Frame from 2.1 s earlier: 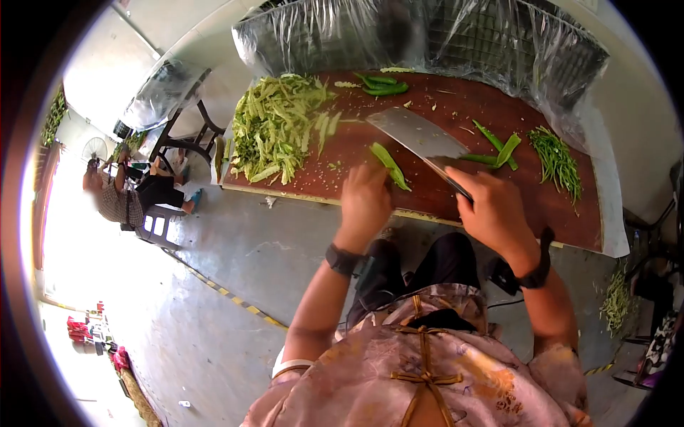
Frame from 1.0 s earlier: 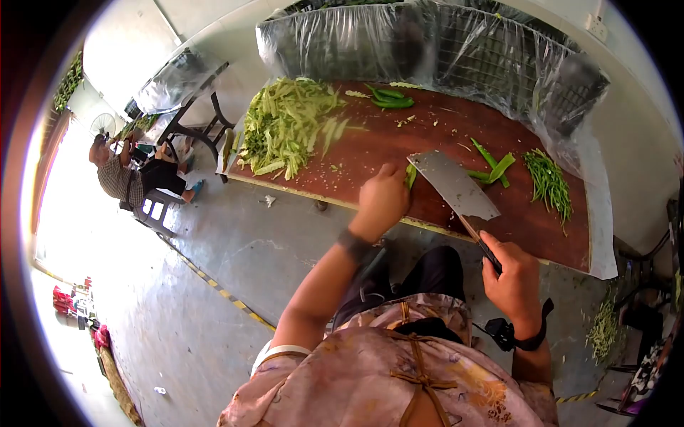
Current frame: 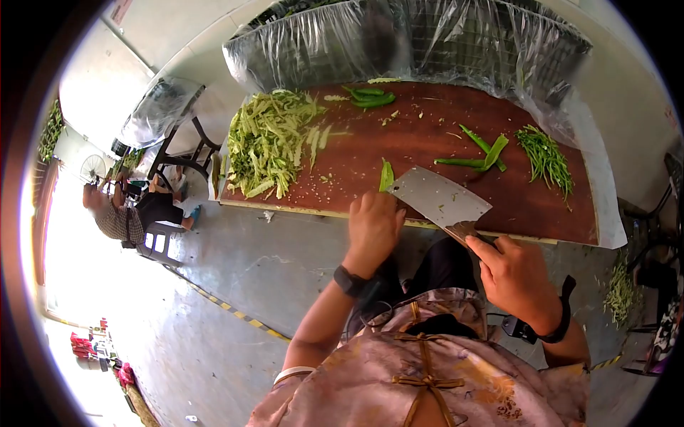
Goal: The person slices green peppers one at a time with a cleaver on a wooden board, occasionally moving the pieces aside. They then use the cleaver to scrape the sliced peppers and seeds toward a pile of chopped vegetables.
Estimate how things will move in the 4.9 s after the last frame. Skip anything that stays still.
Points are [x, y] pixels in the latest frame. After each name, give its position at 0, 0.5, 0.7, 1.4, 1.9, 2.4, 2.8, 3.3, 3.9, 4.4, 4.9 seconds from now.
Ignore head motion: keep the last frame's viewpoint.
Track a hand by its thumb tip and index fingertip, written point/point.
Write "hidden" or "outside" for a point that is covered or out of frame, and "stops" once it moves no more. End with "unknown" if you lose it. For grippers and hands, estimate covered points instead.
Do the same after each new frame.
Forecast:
steel cleaver: [441, 200] [423, 195] [427, 200] [381, 153] [447, 192] [452, 220] [447, 213] [443, 209] [435, 194] [442, 195] [512, 185]
green pepper half: [386, 177] [375, 173] [379, 176] [382, 187] [383, 181] [390, 185] [386, 181] [384, 180] [381, 177] [383, 174] [405, 146]
left hand: [401, 210]/[395, 204] [400, 212]/[393, 209] [400, 216]/[395, 211] [400, 213]/[395, 204] [396, 207]/[396, 195] [379, 179]/[382, 172] [381, 180]/[380, 171] [377, 181]/[381, 172] [373, 175]/[386, 167] [369, 173]/[380, 160] [397, 157]/[388, 152]
right hand: [485, 260]/[472, 236] [461, 264]/[446, 234] [467, 267]/[452, 239] [411, 199]/[400, 176] [492, 255]/[481, 230] [501, 282]/[487, 263] [494, 282]/[480, 257] [487, 284]/[471, 256] [473, 264]/[460, 234] [480, 257]/[470, 231] [533, 263]/[539, 239]

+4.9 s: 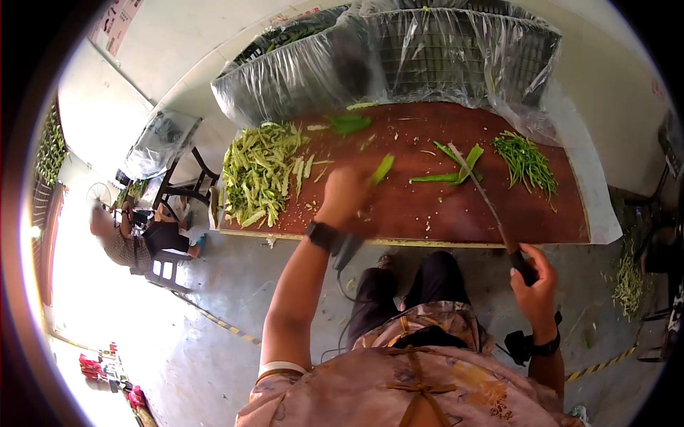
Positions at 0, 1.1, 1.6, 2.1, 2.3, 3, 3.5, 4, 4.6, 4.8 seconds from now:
steel cleaver: [483, 195] [523, 210] [479, 216] [462, 227] [459, 227] [457, 223] [451, 219] [448, 220] [447, 223] [437, 212]
green pepper half: [382, 169] [442, 155] stops
long green pepper: hidden [356, 121] [411, 204] [406, 197] [407, 198] [408, 197] [408, 196] [410, 194] stops
left hand: [372, 181]/[364, 176] [358, 136]/[357, 123] [397, 205]/[405, 195] [420, 221]/[427, 197] [417, 222]/[426, 198] [417, 219]/[427, 198] [417, 218]/[428, 197] [412, 213]/[422, 189] [408, 215]/[412, 190] [403, 213]/[407, 187]
right hand: [512, 271]/[516, 246] [534, 278]/[532, 262] [507, 279]/[500, 269] [492, 285]/[486, 268] [492, 284]/[487, 264] [491, 278]/[483, 261] [487, 274]/[479, 257] [481, 276]/[475, 259] [481, 276]/[473, 263] [468, 266]/[460, 254]

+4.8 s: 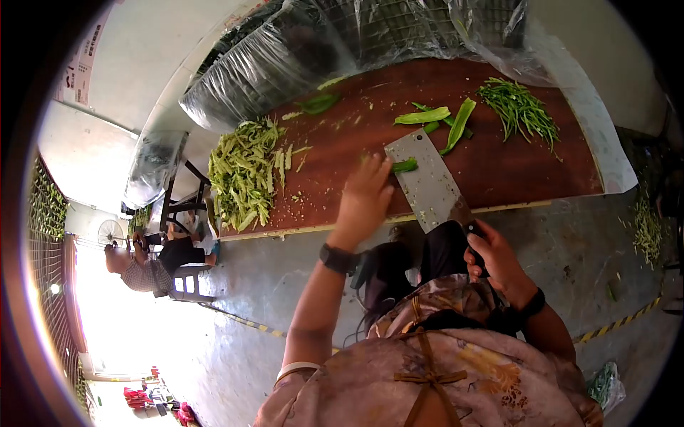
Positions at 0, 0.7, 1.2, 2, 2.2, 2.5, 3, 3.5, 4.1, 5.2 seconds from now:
steel cleaver: [425, 180] [414, 178] [419, 187] [399, 180] [393, 179] [392, 184] [384, 176] [385, 174] [430, 118] [412, 121]
long green pepper: [398, 167] [396, 168] [399, 169] [397, 164] [394, 162] [393, 166] [389, 162] [345, 144] [327, 162] [327, 162]
left hand: [389, 187]/[388, 159] [379, 183]/[379, 159] [378, 177]/[377, 173] [380, 195]/[370, 167] [380, 193]/[369, 166] [374, 189]/[372, 172] [370, 179]/[371, 176] [330, 167]/[331, 159] [389, 183]/[388, 165] [384, 190]/[390, 175]
right hand: [468, 235]/[460, 223] [451, 231]/[445, 228] [462, 238]/[458, 240] [435, 235]/[435, 236] [425, 233]/[424, 232] [429, 236]/[424, 235] [419, 226]/[418, 227] [422, 223]/[420, 221] [451, 189]/[452, 180] [428, 185]/[431, 180]

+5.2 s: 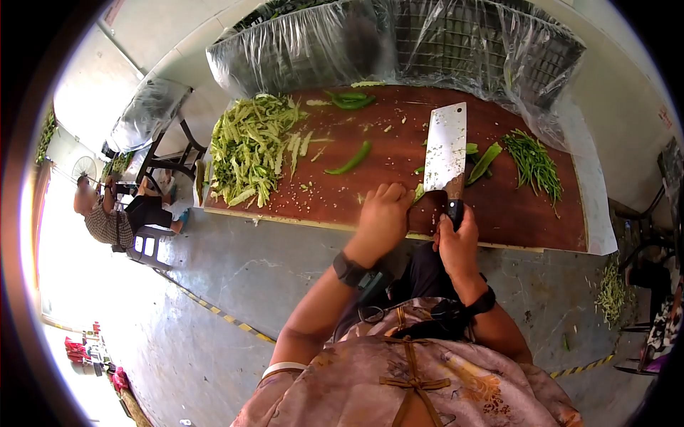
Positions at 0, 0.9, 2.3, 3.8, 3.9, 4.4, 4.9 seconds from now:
steel cleaver: [446, 147] [443, 160] [448, 220] [428, 194] [421, 189] [402, 180] [417, 168]
curved green pepper half: [419, 192] [417, 194] [389, 178] [371, 176] [370, 177] [369, 185] [380, 179]
left hand: [403, 205]/[413, 192] [405, 208]/[414, 192] [392, 209]/[395, 203] [388, 205]/[388, 202] stops
right hand: [443, 210]/[446, 206] [438, 218]/[442, 214] [488, 299]/[473, 276] [471, 260]/[456, 241] [466, 255]/[452, 236] [460, 237]/[441, 221] [473, 227]/[458, 211]

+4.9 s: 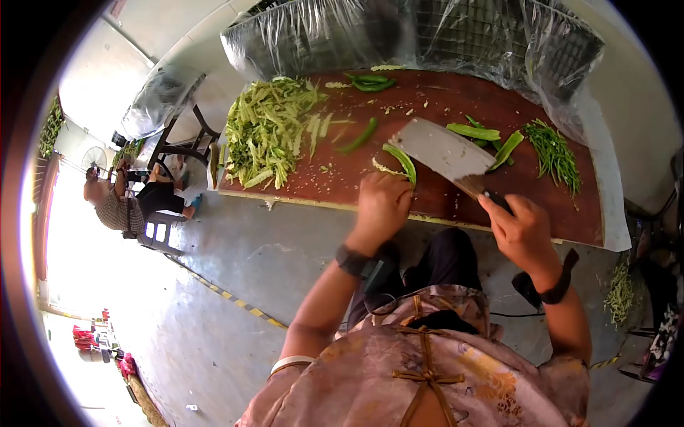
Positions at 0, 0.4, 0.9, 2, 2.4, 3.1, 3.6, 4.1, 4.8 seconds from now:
steel cleaver: [442, 151] [455, 178] [456, 179] [428, 165] [436, 166] [486, 163] [459, 192] [445, 182] [471, 152]
curved green pepper half: [404, 161] [404, 166] [404, 166] [399, 175] [401, 172] [424, 179] [415, 164] [405, 158] [443, 155]
pale pepper pith strip: [385, 168] [347, 169] [301, 172] [308, 168] stops
left hand: [408, 190]/[408, 188] [395, 179]/[398, 171] [362, 167]/[367, 153] [400, 190]/[401, 182] [404, 189]/[404, 182] [407, 163]/[416, 153] [413, 193]/[404, 194] [420, 200]/[414, 200] [458, 201]/[462, 180]
right hand: [497, 213]/[483, 196] [506, 242]/[493, 223] [504, 244]/[491, 225] [469, 225]/[457, 202] [472, 231]/[460, 207] [518, 236]/[520, 214] [499, 260]/[495, 239] [483, 256]/[471, 230] [509, 229]/[508, 206]

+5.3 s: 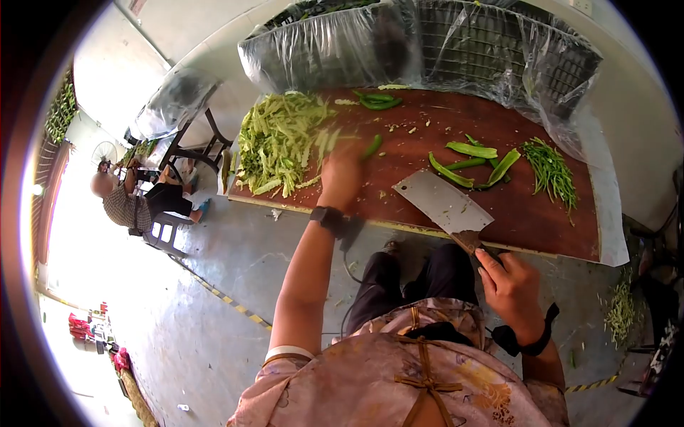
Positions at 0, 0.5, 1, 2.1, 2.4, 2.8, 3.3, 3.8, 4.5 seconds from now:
steel cleaver: [444, 204] [461, 175] [452, 165] [426, 139] [433, 149] [440, 149] [434, 143] [442, 148] [440, 150]
long green pepper: [370, 148] [412, 182] [424, 189] [423, 190] [422, 192] [423, 191] [438, 227] [440, 217] [439, 215]
left hand: [361, 160]/[366, 146] [385, 176]/[392, 173] [415, 196]/[423, 186] [412, 199]/[423, 189] [407, 200]/[425, 189] [408, 192]/[417, 183] [433, 213]/[433, 204] [431, 211]/[429, 196] [433, 212]/[429, 198]
right hand: [484, 269]/[479, 249] [502, 244]/[502, 225] [487, 236]/[484, 220] [453, 204]/[450, 190] [459, 214]/[456, 200] [462, 209]/[458, 197] [456, 202]/[453, 190] [461, 216]/[458, 201] [452, 218]/[453, 202]

